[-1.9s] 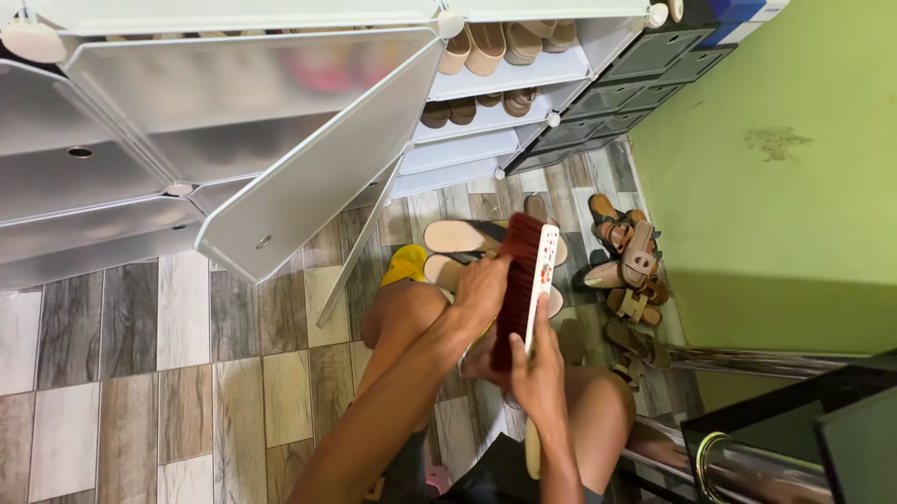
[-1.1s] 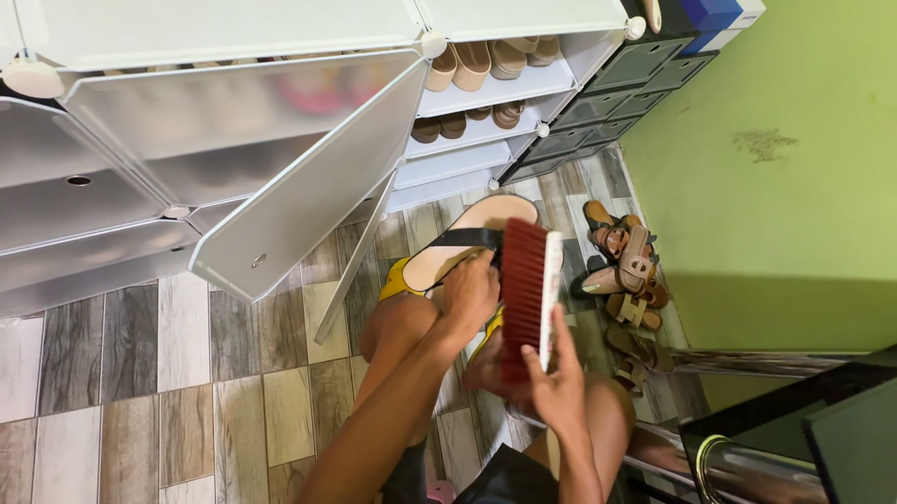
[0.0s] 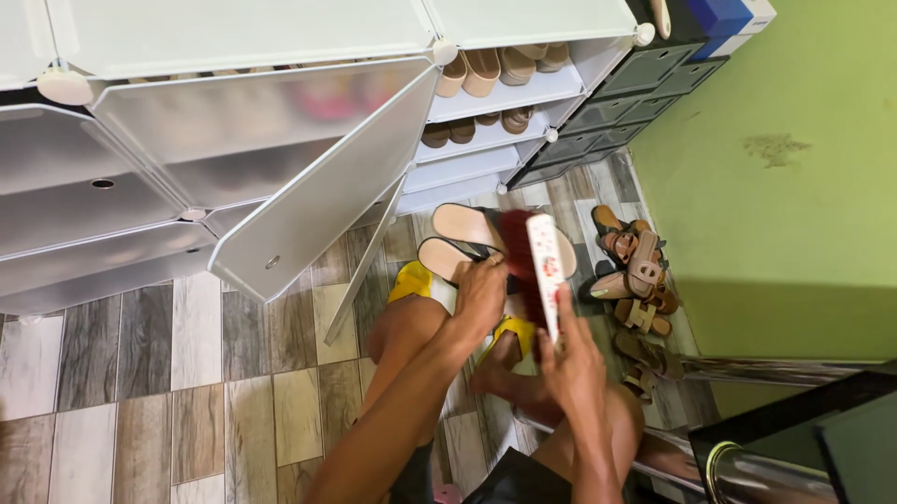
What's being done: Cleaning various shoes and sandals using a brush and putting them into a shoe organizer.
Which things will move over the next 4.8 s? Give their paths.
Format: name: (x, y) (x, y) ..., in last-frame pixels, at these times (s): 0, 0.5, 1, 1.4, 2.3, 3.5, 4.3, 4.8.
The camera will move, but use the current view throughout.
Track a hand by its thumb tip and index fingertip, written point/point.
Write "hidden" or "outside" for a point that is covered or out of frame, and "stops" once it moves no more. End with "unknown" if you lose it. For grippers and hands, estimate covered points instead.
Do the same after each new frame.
red-bristled hand brush with white handle: (541, 280) (548, 263) (585, 232) (671, 254) (558, 308) (582, 269) (560, 295) (520, 317)
pair of beige flip-flops with black straps: (484, 248) (522, 296) (526, 297) (531, 287) (490, 229) (487, 254) (497, 264) (486, 237)
left hand: (496, 278)/(508, 273) (523, 314)/(527, 313) (522, 313)/(530, 312) (511, 286)/(531, 280) (481, 252)/(490, 228) (495, 277)/(522, 266) (504, 267)/(496, 268) (490, 247)/(481, 255)
right hand: (544, 335)/(568, 286) (576, 302)/(561, 252) (596, 271)/(595, 221) (649, 297)/(697, 264) (546, 332)/(572, 306) (572, 315)/(616, 278) (542, 342)/(580, 297) (514, 374)/(541, 321)

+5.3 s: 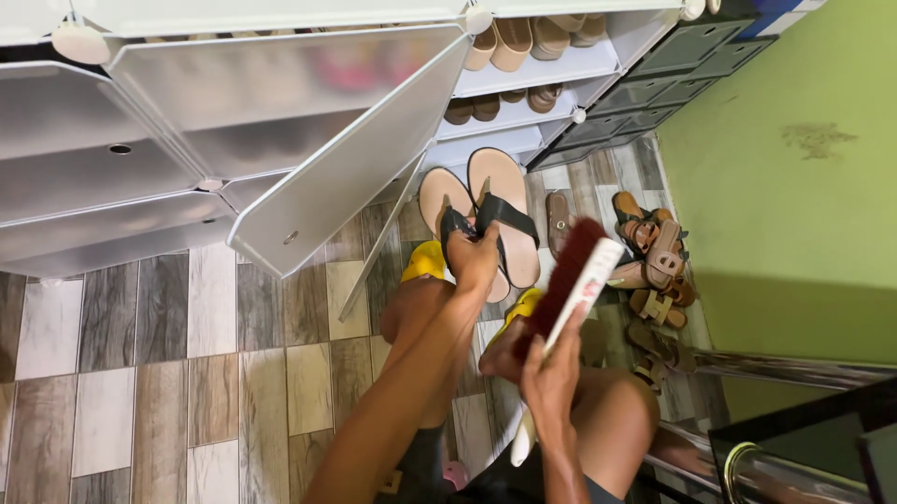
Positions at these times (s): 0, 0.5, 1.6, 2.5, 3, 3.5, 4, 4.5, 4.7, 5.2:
red-bristled hand brush with white handle: (568, 294) (524, 288) (566, 261) (537, 296) (569, 270) (595, 264) (557, 300) (562, 305) (560, 281) (516, 265)
pair of beige flip-flops with black straps: (482, 224) (483, 204) (499, 245) (513, 233) (505, 238) (509, 240) (505, 248) (509, 225) (543, 182) (549, 176)
left hand: (494, 223)/(485, 224) (498, 220)/(487, 219) (511, 257)/(524, 248) (505, 254)/(512, 242) (515, 249)/(517, 240) (515, 248)/(515, 236) (497, 230)/(496, 238) (516, 224)/(504, 220) (544, 191)/(540, 179) (550, 188)/(540, 176)
right hand: (545, 339)/(593, 305) (521, 336)/(567, 298) (551, 314)/(592, 272) (532, 349)/(569, 300) (566, 312)/(616, 271) (565, 307)/(604, 273) (536, 316)/(532, 318) (542, 307)/(546, 300) (540, 295)/(546, 276) (506, 276)/(519, 263)

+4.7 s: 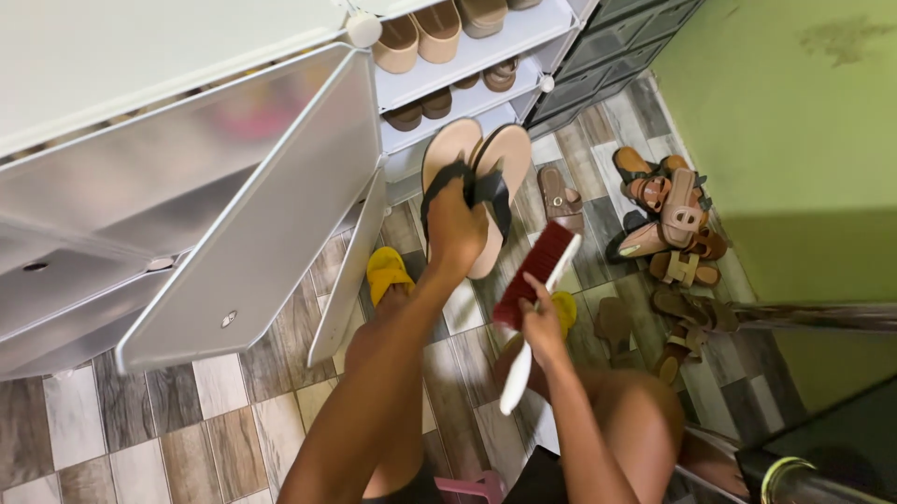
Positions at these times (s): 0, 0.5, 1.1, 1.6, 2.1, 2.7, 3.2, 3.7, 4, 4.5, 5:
red-bristled hand brush with white handle: (537, 280) (499, 265) (527, 217) stops
pair of beige flip-flops with black straps: (472, 193) (493, 170) (487, 165) (472, 178) (459, 165) (445, 165) (423, 182) (438, 163) (425, 154) (405, 138) (405, 138)
left hand: (475, 203)/(469, 190) (495, 185)/(483, 174) (491, 191)/(475, 183) (481, 190)/(463, 182) (469, 195)/(463, 175) (454, 213)/(442, 184) (445, 214)/(437, 188) (442, 211)/(434, 184) (453, 207)/(453, 174) (547, 214)/(563, 191) (586, 247)/(603, 221)
right hand: (519, 299)/(521, 275) (495, 271)/(506, 253) (490, 203)/(505, 183) (467, 214)/(476, 202) (455, 174)/(456, 170) (437, 186)/(453, 145) (438, 174)/(437, 164) (427, 174)/(427, 148) (428, 162)/(428, 148) (566, 211)/(583, 197) (595, 284)/(617, 272)

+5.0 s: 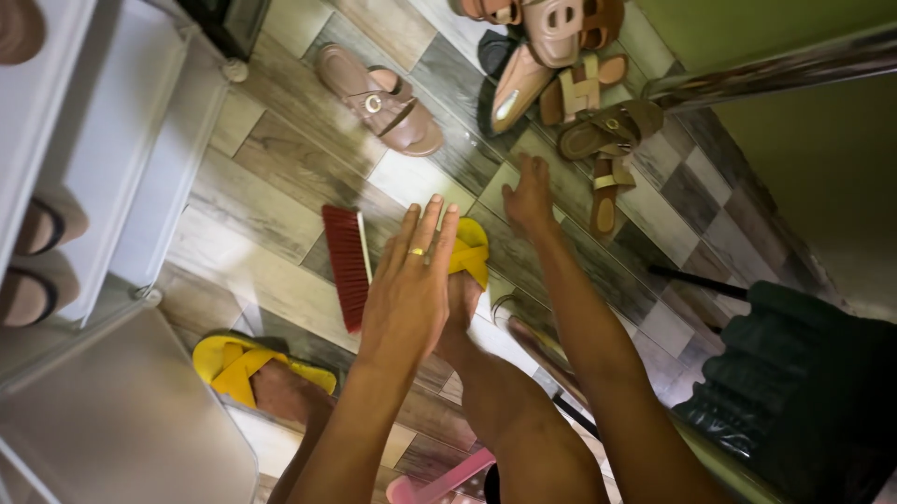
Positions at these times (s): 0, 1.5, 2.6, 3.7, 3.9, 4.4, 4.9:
taupe slide sandal with ring buckle: (378, 101) (378, 101) (391, 118) (382, 137) (382, 137) (332, 175) (231, 188)
taupe slide sandal with ring buckle: (610, 130) (567, 144) (515, 147) (451, 127) (416, 107) (297, 92) (241, 181)
left hand: (452, 270)/(450, 207) (437, 262)/(458, 202) (442, 263)/(443, 201) (426, 260)/(419, 200) (416, 259)/(405, 202) (343, 274)/(329, 241) (332, 291)/(317, 279)
right hand: (504, 187)/(522, 153) (520, 179)/(536, 153) (415, 166)/(408, 143) (465, 158)/(465, 148) (430, 152)/(428, 135) (349, 108)/(362, 112) (317, 212)/(324, 215)

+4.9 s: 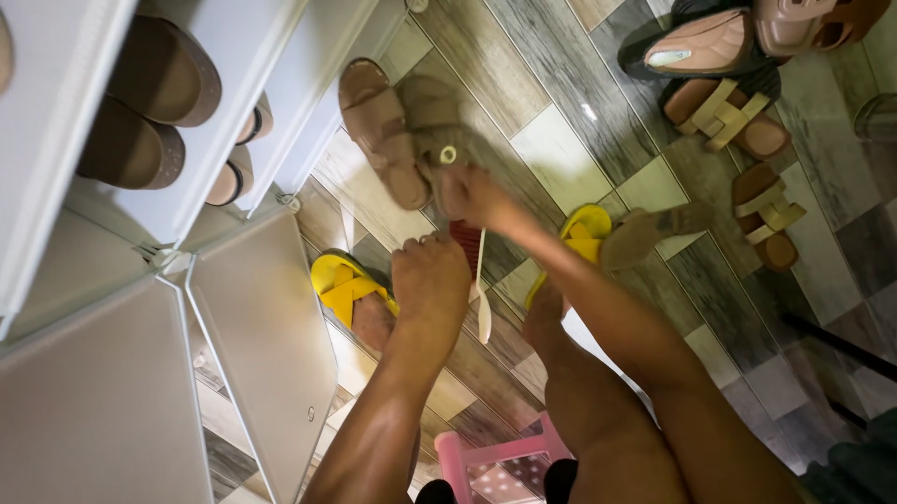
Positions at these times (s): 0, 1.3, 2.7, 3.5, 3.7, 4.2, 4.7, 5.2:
red-bristled hand brush with white handle: (469, 255) (469, 255) (543, 121) outside hidden outside outside outside
taupe slide sandal with ring buckle: (383, 133) (383, 133) (443, 216) (459, 370) (422, 427) outside (351, 482) outside
taupe slide sandal with ring buckle: (440, 140) (422, 153) (475, 283) hidden hidden hidden hidden hidden
left hand: (447, 264)/(436, 248) (421, 247)/(408, 234) (432, 265)/(434, 229) outside outside outside outside outside
right hand: (446, 181)/(449, 184) (413, 165)/(401, 155) (511, 175)/(496, 185) (825, 400)/(805, 306) outside outside outside outside

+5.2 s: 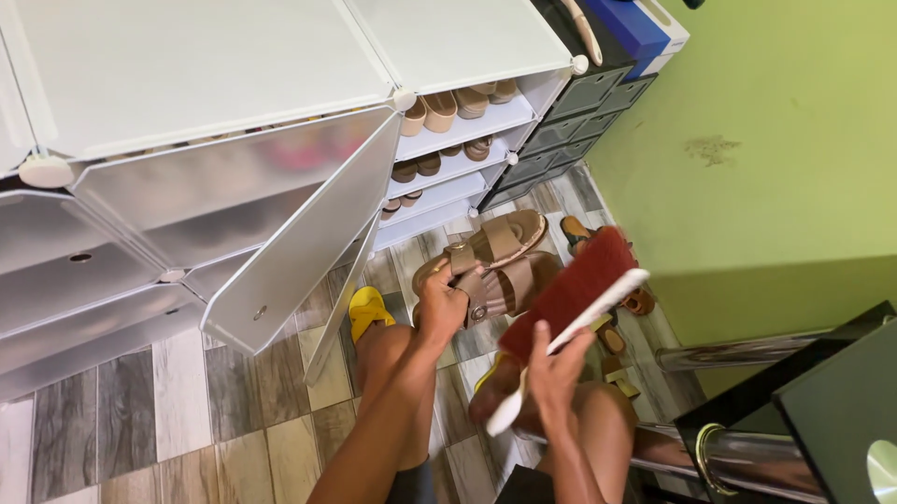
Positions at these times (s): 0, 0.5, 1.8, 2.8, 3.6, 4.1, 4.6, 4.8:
red-bristled hand brush with white handle: (572, 305) (526, 336) (569, 311) (515, 326) (518, 293) (508, 315) (525, 247) (549, 241)
taupe slide sandal with ring buckle: (481, 251) (462, 232) (467, 235) (458, 249) (451, 254) (454, 249) (481, 257) (502, 285)
taupe slide sandal with ring buckle: (502, 288) (485, 266) (494, 274) (493, 261) (479, 268) (463, 285) (438, 295) (448, 313)
left hand: (478, 272)/(478, 262) (467, 260)/(464, 250) (476, 262)/(474, 255) (467, 257)/(463, 264) (468, 260)/(460, 258) (473, 261)/(462, 255) (463, 289)/(487, 278) (468, 301)/(489, 294)
right hand: (543, 325)/(569, 320) (512, 359)/(530, 344) (535, 332)/(550, 321) (489, 356)/(508, 329) (504, 317)/(525, 294) (493, 351)/(510, 332) (525, 288)/(552, 244) (545, 280)/(556, 243)

